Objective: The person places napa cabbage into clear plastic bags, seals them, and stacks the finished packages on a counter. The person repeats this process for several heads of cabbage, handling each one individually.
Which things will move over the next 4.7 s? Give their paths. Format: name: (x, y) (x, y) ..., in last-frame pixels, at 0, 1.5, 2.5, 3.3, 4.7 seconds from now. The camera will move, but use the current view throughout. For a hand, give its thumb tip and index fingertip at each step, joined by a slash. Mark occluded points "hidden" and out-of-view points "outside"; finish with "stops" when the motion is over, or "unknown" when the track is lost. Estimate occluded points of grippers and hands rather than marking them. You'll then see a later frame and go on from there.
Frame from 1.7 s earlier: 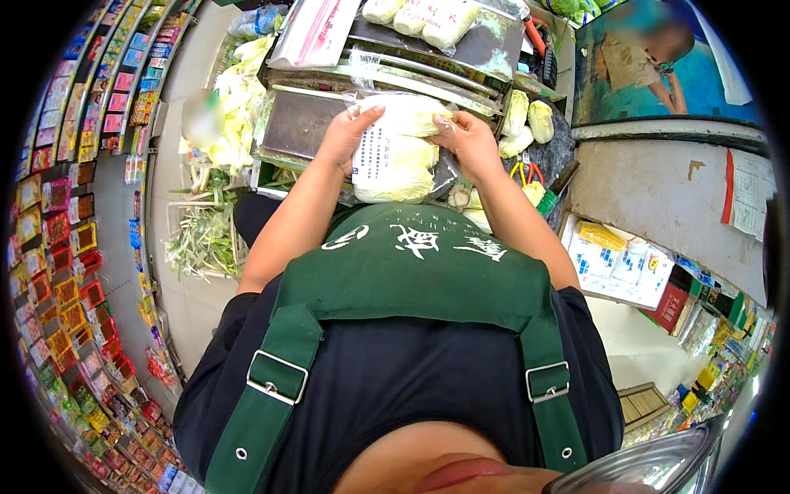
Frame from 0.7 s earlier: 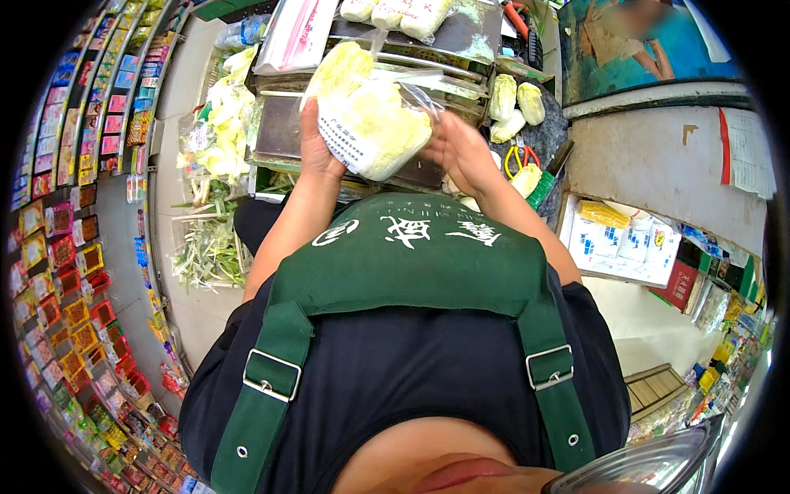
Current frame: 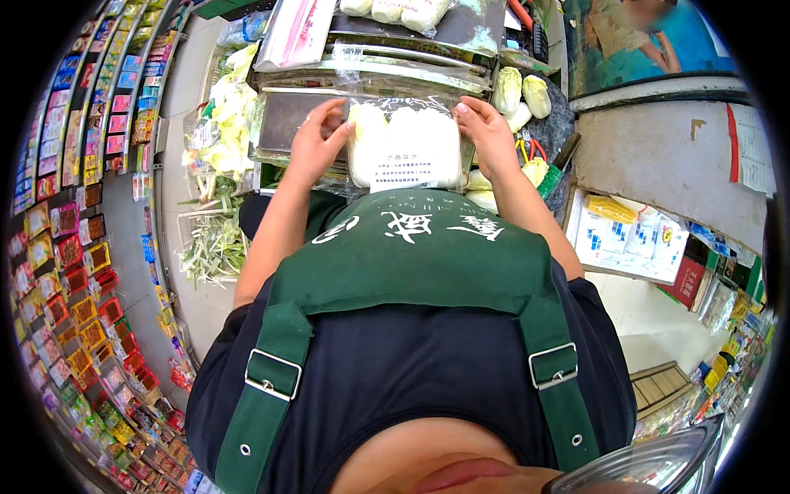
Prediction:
clear plastic bag of napa cabbage: (405, 146) (399, 151) (409, 145) (396, 144) (385, 147)
left hand: (354, 125)/(343, 102) (375, 108)/(371, 107) (382, 155)/(379, 131) (349, 137)/(347, 110) (395, 139)/(391, 100)
right hand: (460, 105)/(461, 101) (393, 101)/(405, 97) (445, 150)/(448, 136) (441, 157)/(443, 130) (425, 164)/(430, 136)

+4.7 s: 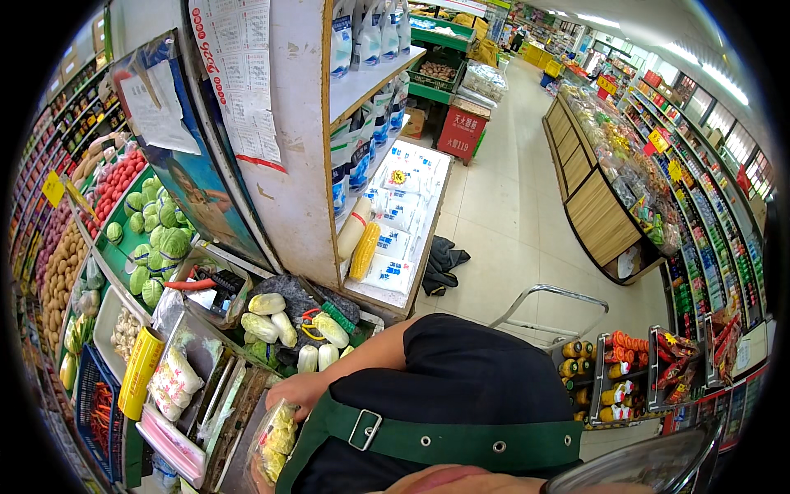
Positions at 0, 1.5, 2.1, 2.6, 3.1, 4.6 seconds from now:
clear plastic bag of napa cabbage: (274, 445) (276, 444) (278, 441) (264, 420) (261, 420) (275, 426)
left hand: (269, 437)/(241, 430) (274, 450)/(241, 444) (275, 450)/(240, 443) (242, 440)/(225, 432) (237, 423)/(237, 415) (237, 432)/(238, 430)
right hand: (297, 420)/(274, 412) (298, 421)/(272, 412) (300, 422)/(272, 410) (264, 396)/(257, 372) (252, 411)/(240, 394) (246, 424)/(238, 420)

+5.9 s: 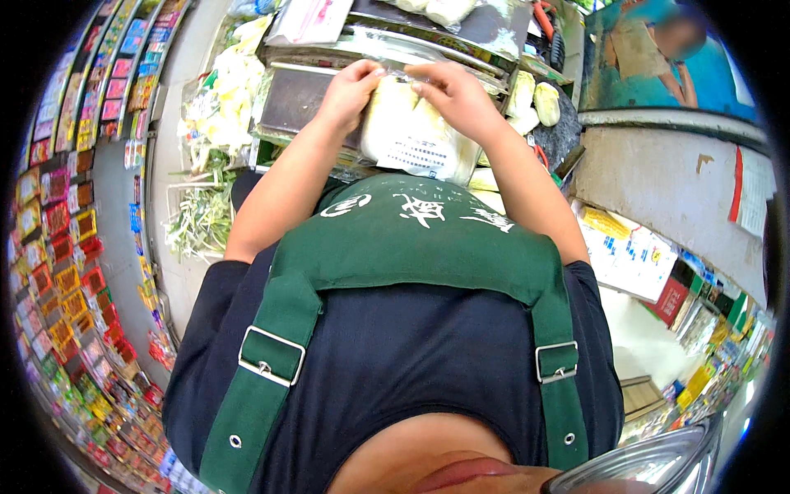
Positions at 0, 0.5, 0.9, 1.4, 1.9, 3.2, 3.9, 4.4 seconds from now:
clear plastic bag of napa cabbage: (417, 131) (418, 138) (430, 111) (433, 131) (432, 131) (417, 110) (412, 124) (421, 128)
left hand: (384, 74)/(385, 76) (396, 113)/(396, 94) (389, 79)/(394, 52) (386, 180)/(392, 173) (376, 171)/(391, 168) (378, 117)/(384, 98) (381, 105)/(379, 102) (416, 120)/(413, 105)
right hand: (417, 88)/(411, 73) (457, 122)/(456, 120) (459, 104)/(480, 87) (472, 173)/(463, 160) (477, 159)/(466, 145) (462, 111)/(481, 76) (440, 132)/(447, 112) (428, 141)/(423, 123)

